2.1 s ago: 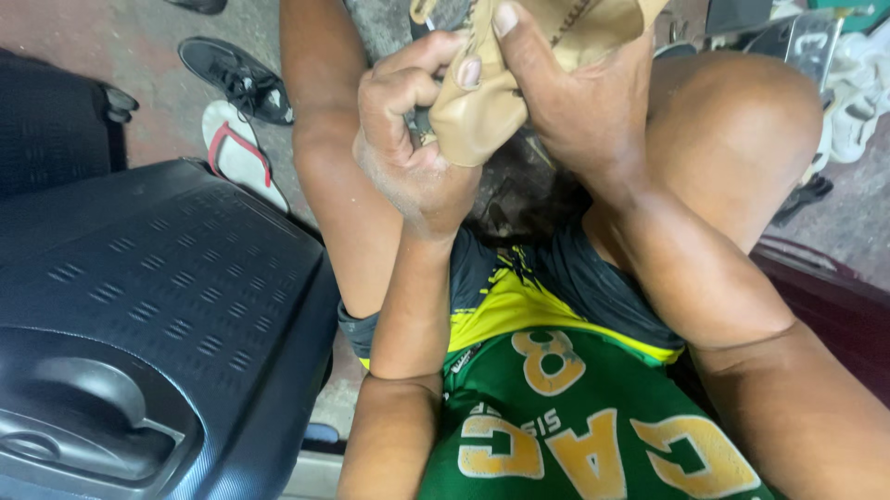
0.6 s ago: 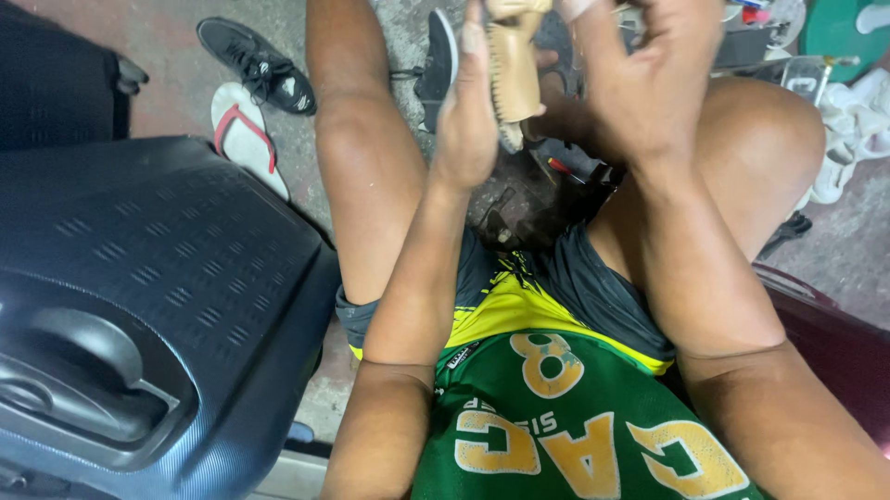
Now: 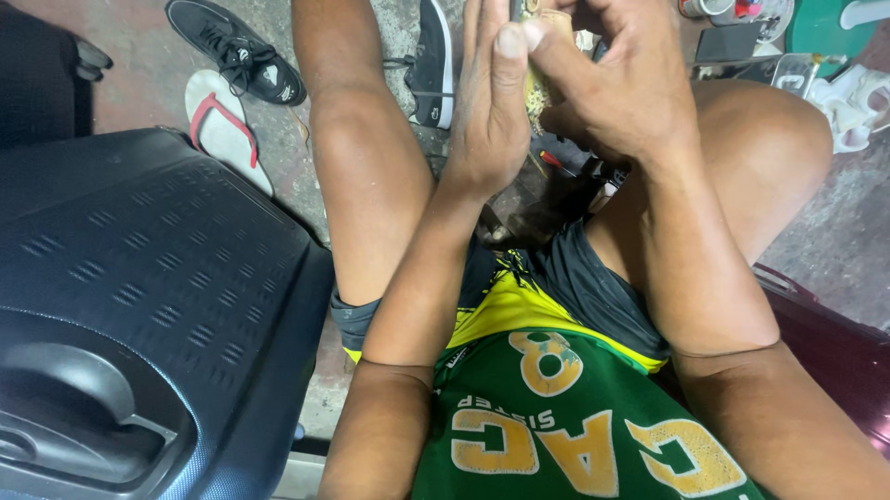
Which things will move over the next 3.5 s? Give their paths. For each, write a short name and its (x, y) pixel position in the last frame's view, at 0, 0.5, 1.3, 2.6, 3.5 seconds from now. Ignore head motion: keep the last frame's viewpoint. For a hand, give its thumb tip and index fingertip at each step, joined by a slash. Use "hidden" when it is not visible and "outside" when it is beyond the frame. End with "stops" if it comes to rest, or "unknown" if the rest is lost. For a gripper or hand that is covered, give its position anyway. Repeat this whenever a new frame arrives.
tan leather sandal: (544, 49) (558, 78) (571, 75) (571, 92) (603, 51)
left hand: (508, 37)/outside (536, 51)/outside (526, 41)/(549, 18) (527, 55)/(549, 38) (541, 59)/(543, 13)
right hand: (541, 28)/(552, 28) (565, 43)/(568, 52) (561, 46)/(559, 20) (579, 67)/(571, 77) (655, 37)/outside

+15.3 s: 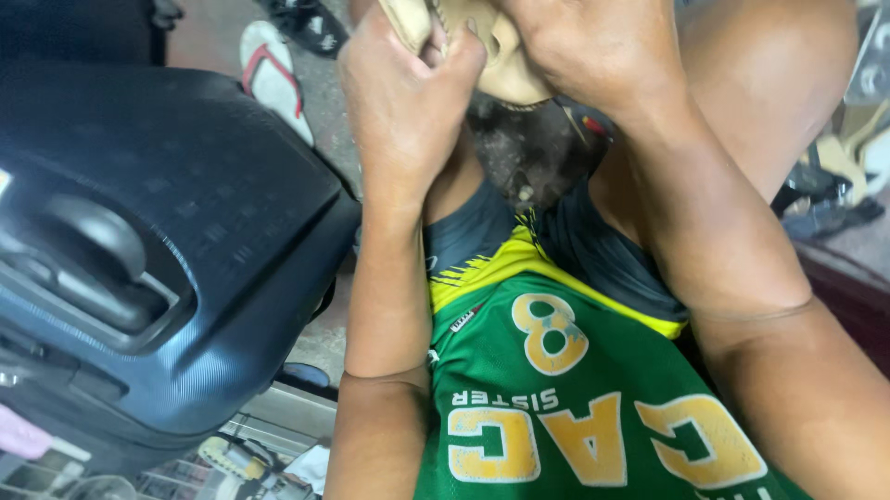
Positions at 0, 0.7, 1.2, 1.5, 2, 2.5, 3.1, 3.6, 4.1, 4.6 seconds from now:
tan leather sandal: (480, 28) (421, 112) (398, 68) (433, 100) (466, 172) (463, 131) (483, 114) (487, 142) (518, 152) (480, 167)
left hand: (469, 26)/(437, 32) (373, 102)/(370, 75) (383, 99)/(354, 48) (380, 168)/(402, 120) (462, 195)/(408, 65) (480, 134)/(399, 67) (457, 162)/(400, 78) (422, 144)/(423, 90) (462, 176)/(453, 132) (444, 144)/(430, 123)

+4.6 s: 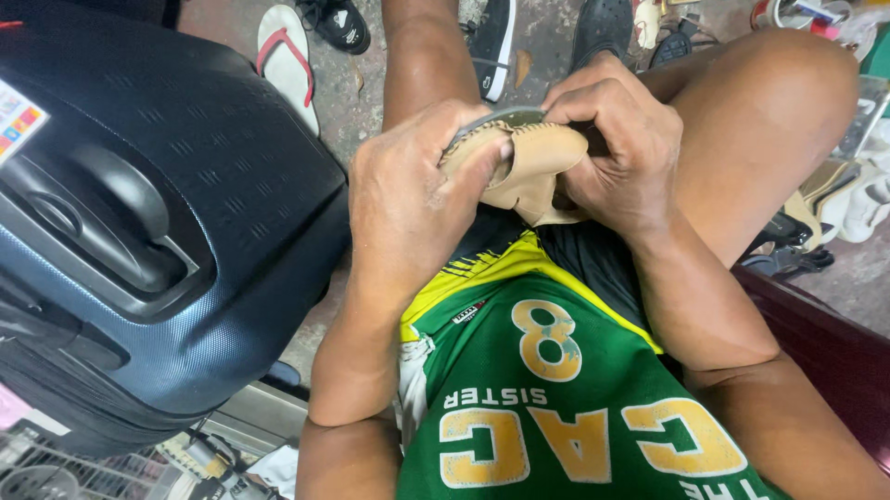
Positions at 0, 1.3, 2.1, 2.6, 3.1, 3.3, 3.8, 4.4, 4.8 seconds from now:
tan leather sandal: (526, 167) (540, 202) (545, 192) (534, 193) (526, 176) (507, 144) (505, 139) (529, 158) (534, 198)
left hand: (503, 141)/(493, 121) (487, 155)/(493, 151) (494, 138)/(493, 136) (485, 158)/(499, 142) (457, 141)/(469, 121) (432, 117)/(434, 98) (442, 108)/(434, 98) (443, 139)/(459, 100) (531, 179)/(524, 147)
right hand: (528, 121)/(557, 117) (579, 168)/(564, 145) (574, 164)/(552, 123) (551, 172)/(548, 148) (578, 158)/(576, 150) (590, 126)/(594, 103) (566, 126)/(565, 81) (601, 100)/(579, 94) (569, 136)/(562, 122)

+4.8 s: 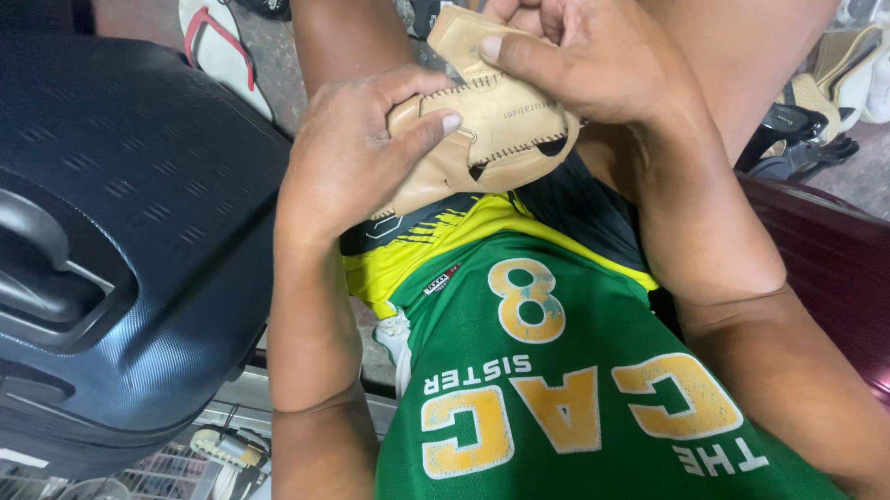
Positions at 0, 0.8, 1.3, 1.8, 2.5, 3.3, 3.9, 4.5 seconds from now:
tan leather sandal: (462, 142) (458, 163) (462, 157) (459, 159) (449, 130) (401, 96) (334, 105) (387, 105)
left hand: (450, 119)/(438, 83) (453, 114)/(443, 100) (459, 109)/(452, 103) (455, 115)/(453, 97) (411, 130)/(402, 105) (370, 162)/(322, 117) (333, 155)/(290, 125) (350, 163)/(329, 138)
right hand: (484, 58)/(478, 43) (472, 112)/(463, 74) (473, 102)/(462, 71) (473, 107)/(458, 71) (476, 85)/(474, 66) (497, 42)/(494, 48) (351, 122)/(358, 94) (390, 139)/(404, 142)

